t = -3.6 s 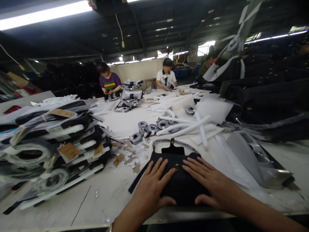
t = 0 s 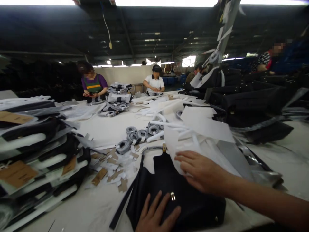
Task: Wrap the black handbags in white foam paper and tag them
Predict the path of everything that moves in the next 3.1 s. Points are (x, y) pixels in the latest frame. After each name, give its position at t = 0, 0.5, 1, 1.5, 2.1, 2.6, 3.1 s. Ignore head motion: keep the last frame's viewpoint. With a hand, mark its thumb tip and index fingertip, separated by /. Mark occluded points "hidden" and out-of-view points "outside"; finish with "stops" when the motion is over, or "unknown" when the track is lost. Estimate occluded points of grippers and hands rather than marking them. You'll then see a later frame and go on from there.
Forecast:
thin white wrapping sheet: (186, 150) (170, 187) (171, 192) (175, 193) stops
thin white wrapping sheet: (207, 124) (244, 150) stops
right hand: (189, 173)/(179, 169) (186, 217)/(166, 204) (189, 228)/(169, 215) (187, 208)/(175, 192) (187, 205)/(174, 200) (191, 208)/(174, 198) (193, 209)/(172, 196)

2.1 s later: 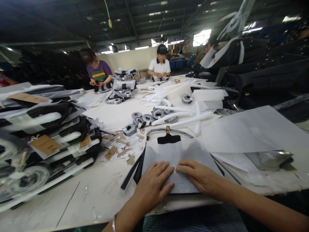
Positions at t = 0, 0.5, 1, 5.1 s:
black handbag: (171, 168) (172, 168) (172, 167) (171, 154)
thin white wrapping sheet: (176, 168) (176, 167) (175, 167) (172, 156)
left hand: (172, 184)/(174, 168) (172, 185)/(175, 169) (172, 185)/(175, 170) (171, 166)/(175, 157)
right hand: (187, 175)/(175, 171) (190, 178)/(175, 170) (193, 180)/(174, 169) unknown

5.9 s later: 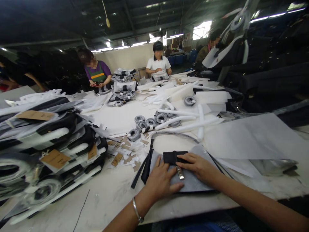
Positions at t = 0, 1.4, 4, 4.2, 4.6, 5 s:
thin white wrapping sheet: (183, 177) (184, 177) (188, 170) (187, 173) (188, 180) (186, 180)
rectangular white foam pad: hidden hidden (216, 114) (213, 117) (177, 170) (178, 173)
left hand: (183, 187)/(180, 169) (180, 190)/(185, 179) (177, 184)/(183, 177) (178, 185)/(184, 177) (177, 188)/(182, 181) (178, 188)/(181, 184)
right hand: (187, 167)/(175, 164) (180, 172)/(178, 176) (220, 119)/(217, 121) (227, 115)/(222, 113) (185, 166)/(175, 161) (190, 185)/(177, 170)

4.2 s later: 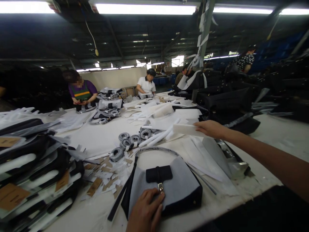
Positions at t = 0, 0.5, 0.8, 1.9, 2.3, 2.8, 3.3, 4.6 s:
thin white wrapping sheet: (168, 188) (169, 196) (167, 196) (163, 184) (161, 182) (173, 170) stops
rectangular white foam pad: (187, 130) (158, 186) (159, 189) (162, 193) (164, 190) (169, 188) (168, 188) (165, 187)
rolled white foam strip: hidden hidden hidden (176, 135) (176, 135) (176, 135) (171, 130) hidden
left hand: (159, 204)/(166, 193) (160, 207)/(164, 199) (160, 208)/(164, 202) (165, 216)/(168, 205) (172, 217)/(169, 190) (173, 208)/(169, 188) (171, 210)/(169, 188) (163, 208)/(168, 187)
right hand: (197, 128)/(193, 126) (165, 180)/(156, 177) (170, 200)/(158, 186) (170, 203)/(159, 195) (170, 185)/(167, 187) (175, 146)/(166, 145) (172, 132)/(168, 129) (185, 220)/(173, 214)

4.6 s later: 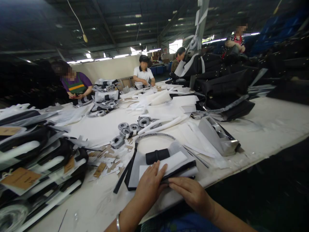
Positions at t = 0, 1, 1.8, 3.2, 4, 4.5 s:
black handbag: (160, 166) (161, 165) (156, 164) (150, 159) (148, 158) (147, 158)
thin white wrapping sheet: (171, 151) (174, 152) (161, 152) (136, 160) (127, 164) (127, 163)
rectangular white foam pad: (163, 166) (163, 167) (154, 164) (144, 156) (136, 156) (136, 156)
rolled white foam strip: hidden hidden hidden (159, 155) (153, 153) (151, 153)
left hand: (162, 183)/(166, 166) (169, 176)/(179, 167) (159, 174)/(167, 162) (148, 165)/(148, 149) (145, 163)/(142, 146) (144, 164)/(140, 146)
right hand: (180, 188)/(169, 185) (202, 181)/(200, 166) (185, 160)/(180, 156) (203, 140)/(201, 141) (164, 194)/(159, 170) (172, 157)/(172, 150)

